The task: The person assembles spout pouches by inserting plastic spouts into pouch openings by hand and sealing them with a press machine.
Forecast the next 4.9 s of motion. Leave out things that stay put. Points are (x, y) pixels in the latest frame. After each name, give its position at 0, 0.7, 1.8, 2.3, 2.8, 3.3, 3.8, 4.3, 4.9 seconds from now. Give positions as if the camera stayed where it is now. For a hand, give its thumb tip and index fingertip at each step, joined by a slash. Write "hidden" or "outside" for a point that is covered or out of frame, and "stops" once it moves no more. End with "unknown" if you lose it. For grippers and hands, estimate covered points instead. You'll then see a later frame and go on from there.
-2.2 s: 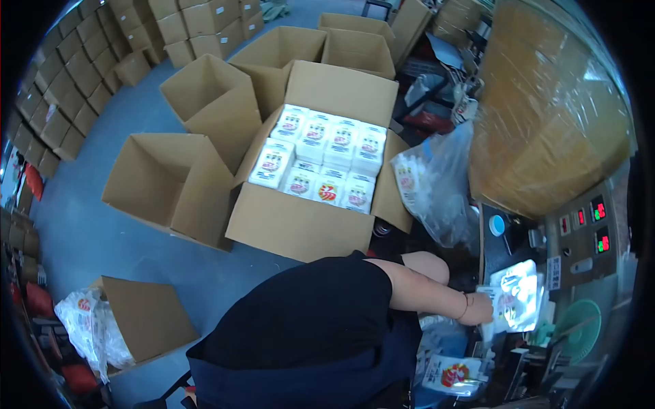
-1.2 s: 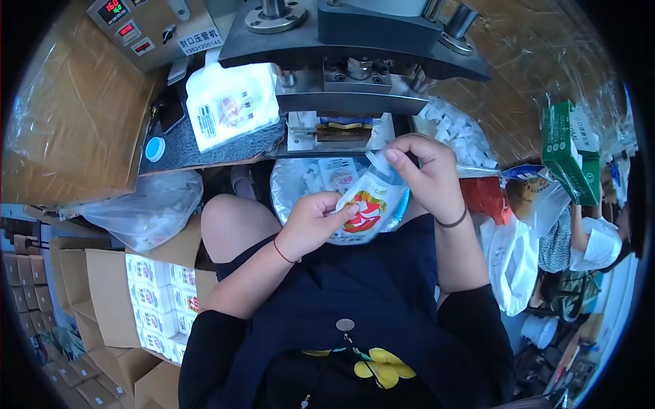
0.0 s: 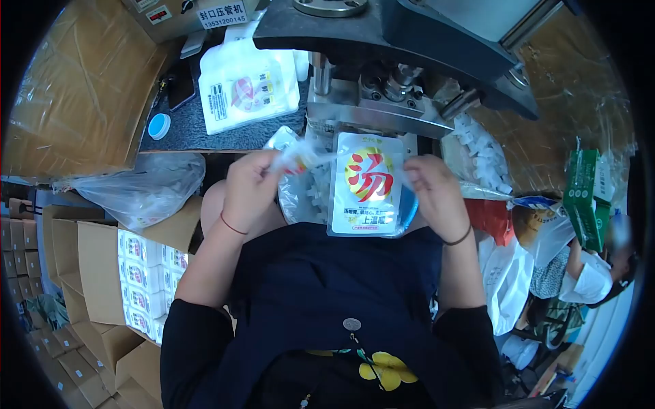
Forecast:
printed white pouch: (297, 158) (368, 197) hidden hidden hidden hidden hidden hidden hidden
printed white pouch: (249, 93) (249, 93) (289, 151) (376, 215) (384, 227) (361, 181) (363, 184) hidden hidden
printed white pouch: hidden hidden (248, 90) (248, 90) (248, 90) (248, 90) (287, 151) (377, 228) (363, 183)
white plastic spout: (405, 175) (382, 138) hidden hidden hidden hidden hidden hidden hidden
white plastic spout: hidden hidden hidden (400, 178) (409, 188) hidden hidden hidden hidden
white plastic spout: hidden hidden hidden hidden hidden hidden (409, 174) (385, 186) hidden
left hand: (286, 167)/(290, 160) (367, 195)/(375, 184) (274, 169)/(282, 159) (362, 220)/(364, 219) (377, 225)/(384, 230) (345, 166)/(344, 147) (276, 165)/(281, 160) (367, 222)/(375, 223) (286, 120)/(269, 91)
right hand: (414, 175)/(412, 166) (462, 147)/(464, 130) (466, 154)/(467, 141) (416, 176)/(412, 170) (415, 177)/(411, 172) (457, 160)/(461, 144) (418, 175)/(417, 165) (404, 177)/(401, 169) (455, 162)/(453, 139)

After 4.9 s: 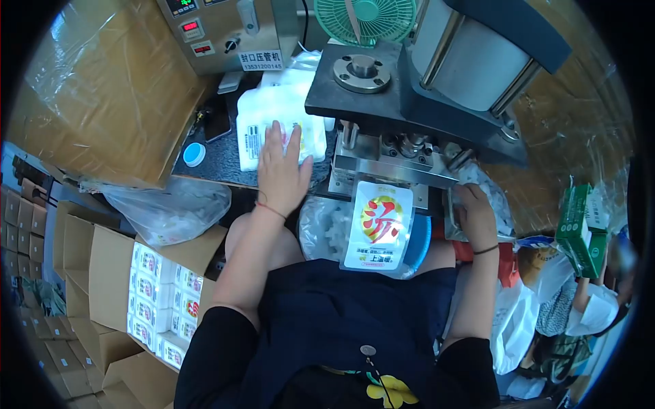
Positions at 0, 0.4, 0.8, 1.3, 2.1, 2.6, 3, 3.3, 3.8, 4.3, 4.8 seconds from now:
printed white pouch: (281, 129) (327, 213) (381, 254) (379, 226) (388, 230) hidden hidden hidden hidden hidden hidden
printed white pouch: hidden (283, 135) (283, 135) (283, 135) (347, 226) (394, 266) (397, 265) (380, 227) (379, 228) hidden hidden
printed white pouch: hidden hidden hidden hidden (285, 137) (285, 137) (285, 137) (285, 137) (294, 181) (366, 242) (394, 271)
white plastic spout: hidden (464, 214) (406, 214) hidden hidden hidden hidden hidden hidden hidden hidden
white plastic spout: hidden hidden hidden hidden (412, 216) (425, 225) (421, 230) hidden hidden hidden hidden
white plastic spout: hidden hidden hidden hidden hidden hidden hidden hidden hidden (473, 203) (420, 236)
left hand: (315, 167)/(302, 139) (318, 217)/(323, 214) (377, 252)/(376, 253) (378, 229)/(386, 219) (339, 229)/(340, 226) (386, 259)/(384, 264) (392, 264)/(397, 265) (378, 226)/(385, 218) (299, 196)/(303, 178) (354, 238)/(356, 236) (385, 265)/(391, 268)
right hand: (461, 208)/(460, 187) (455, 217)/(461, 206) (411, 217)/(412, 210) (463, 205)/(460, 194) (408, 219)/(410, 210) (425, 221)/(427, 218) (426, 224)/(425, 213) (464, 204)/(464, 187) (467, 206)/(467, 195) (466, 205)/(467, 197) (426, 229)/(422, 219)

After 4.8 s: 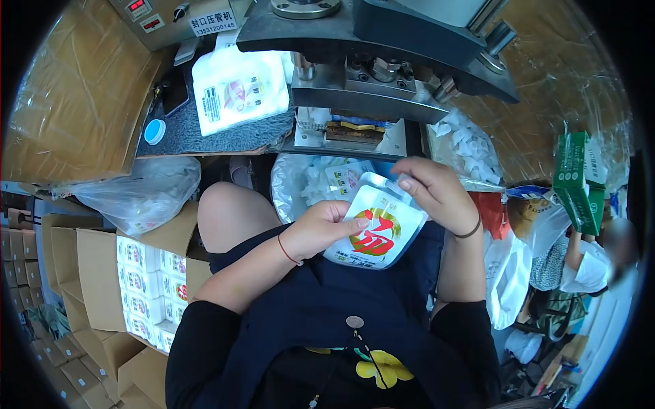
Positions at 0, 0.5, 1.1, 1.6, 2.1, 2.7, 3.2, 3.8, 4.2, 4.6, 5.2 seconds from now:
printed white pouch: (376, 226) (356, 181) (355, 180) (355, 180) hidden hidden hidden hidden hidden hidden hidden
printed white pouch: (241, 93) (241, 93) (280, 155) (363, 205) (374, 215) (358, 180) (358, 180) hidden hidden hidden hidden
printed white pouch: hidden hidden (241, 92) (241, 92) (241, 92) (238, 88) (337, 190) (373, 216) (367, 203) (339, 175) (356, 219)
white plastic spout: hidden hidden hidden (421, 178) (393, 169) hidden hidden hidden hidden hidden hidden
white plastic spout: hidden hidden hidden hidden hidden hidden (394, 165) (412, 171) (442, 161) (438, 172) (381, 180)
left hand: (364, 221)/(372, 223) (343, 159)/(344, 151) (275, 164)/(279, 160) (350, 210)/(345, 208) (367, 226)/(375, 218) (263, 124)/(250, 96) (321, 192)/(320, 191) (364, 212)/(370, 218) (359, 211)/(367, 207) (322, 186)/(324, 184) (341, 223)/(345, 223)
right hand: (407, 176)/(402, 166) (453, 156)/(458, 140) (451, 160)/(459, 152) (418, 178)/(419, 170) (444, 150)/(450, 131) (448, 139)/(451, 125) (392, 175)/(391, 156) (407, 178)/(402, 165) (435, 169)/(437, 147) (422, 180)/(436, 159) (384, 181)/(386, 175)

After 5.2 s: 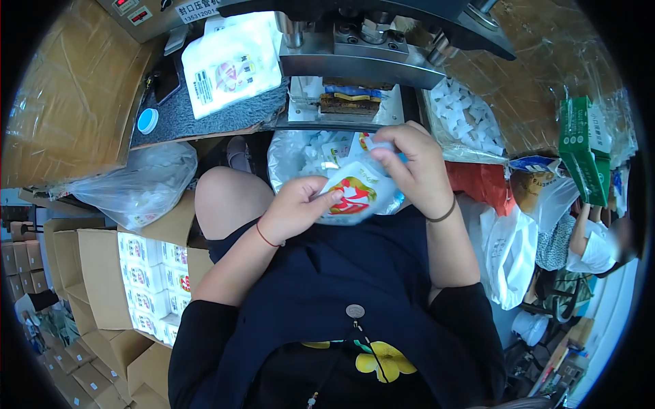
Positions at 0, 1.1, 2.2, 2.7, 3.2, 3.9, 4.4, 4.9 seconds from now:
printed white pouch: (355, 191) (350, 141) hidden hidden hidden hidden hidden hidden
printed white pouch: (231, 74) (231, 74) (375, 183) (351, 149) (351, 149) hidden hidden hidden
printed white pouch: hidden hidden (228, 67) (228, 67) (261, 116) (376, 188) (349, 149) (349, 149)
printed white pouch: hidden hidden hidden hidden (229, 70) (229, 70) (229, 70) (265, 123)
white plastic spout: hidden hidden hidden hidden (454, 109) (399, 135) hidden hidden
left hand: (340, 195)/(344, 196) (343, 144)/(350, 137) (364, 177)/(372, 179) (325, 123)/(325, 114) (252, 135)/(257, 121) (365, 195)/(372, 194) (307, 120)/(298, 102) (261, 135)/(264, 124)
right hand: (381, 146)/(383, 141) (346, 171)/(344, 161) (393, 125)/(387, 121) (445, 122)/(449, 107) (458, 117)/(458, 105) (407, 128)/(401, 118) (445, 127)/(449, 112) (460, 113)/(462, 102)

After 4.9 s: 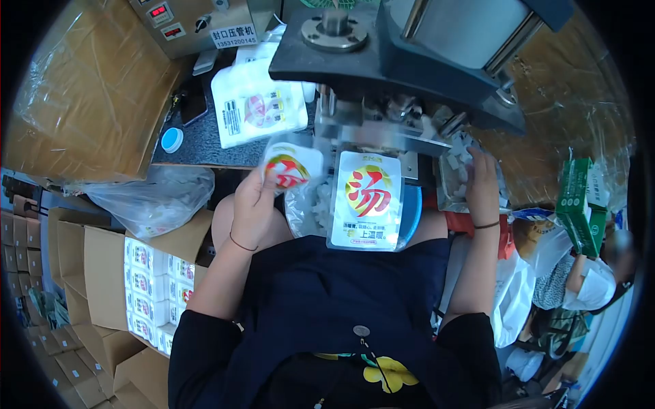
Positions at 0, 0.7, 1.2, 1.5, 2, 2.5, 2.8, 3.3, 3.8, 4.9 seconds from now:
printed white pouch: (291, 167) (386, 243) (364, 202) (364, 200) hidden hidden hidden hidden hidden hidden
printed white pouch: (260, 105) (260, 105) (260, 105) (262, 122) (362, 217) (372, 213) (366, 201) (366, 201) hidden hidden
printed white pouch: hidden hidden hidden hidden (259, 107) (259, 107) (259, 107) (310, 179) (386, 245) (371, 213)
white plastic spout: hidden hidden hidden (436, 190) (393, 181) (380, 158) hidden hidden hidden hidden
white plastic spout: hidden hidden hidden hidden hidden hidden (454, 195) (433, 192) (413, 207) (380, 158)
left hand: (287, 179)/(291, 168) (376, 243)/(383, 244) (356, 185)/(360, 173) (279, 151)/(271, 124) (350, 221)/(342, 220) (369, 221)/(377, 210) (327, 158)/(317, 147) (305, 189)/(304, 185) (384, 238)/(389, 242) (369, 216)/(379, 203)
right hand: (470, 168)/(472, 159) (418, 202)/(419, 193) (432, 194)/(437, 192) (432, 192)/(435, 190) (393, 188)/(396, 181) (456, 184)/(461, 171) (454, 197)/(455, 191) (440, 192)/(441, 185) (417, 199)/(418, 195) (455, 177)/(454, 162)

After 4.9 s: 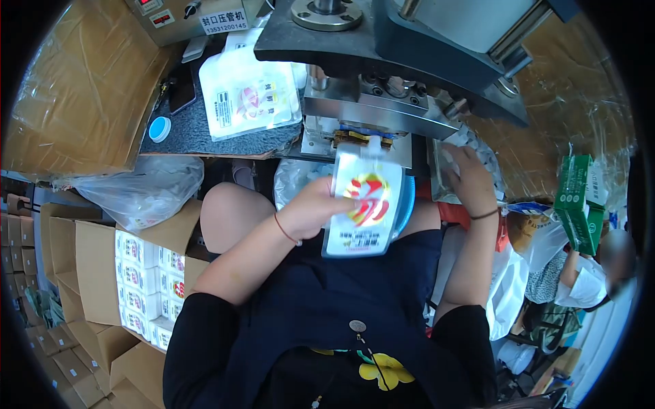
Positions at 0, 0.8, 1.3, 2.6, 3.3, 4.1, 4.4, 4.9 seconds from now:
printed white pouch: (250, 99) (294, 152) (378, 229) hidden hidden hidden hidden hidden
printed white pouch: hidden (246, 94) (246, 94) (357, 212) (370, 213) (362, 190) (362, 190) hidden
printed white pouch: hidden hidden hidden (249, 94) (249, 94) (259, 147) (350, 191) (379, 236)
white plastic spout: hidden (426, 171) (406, 187) hidden hidden hidden hidden hidden
white plastic spout: hidden hidden hidden (386, 169) (382, 154) hidden hidden hidden
white plastic spout: hidden hidden hidden hidden hidden hidden (465, 162) (412, 199)
left hand: (361, 205)/(372, 193) (278, 168)/(279, 158) (372, 231)/(379, 229) (352, 212)/(347, 215) (367, 217)/(376, 208) (269, 167)/(274, 152) (328, 190)/(329, 187) (369, 226)/(374, 230)
right hand: (451, 167)/(450, 152) (425, 178)/(429, 164) (407, 183)/(405, 172) (394, 172)/(395, 164) (457, 165)/(462, 150) (476, 159)/(478, 150) (461, 159)/(460, 156) (412, 198)/(412, 189)

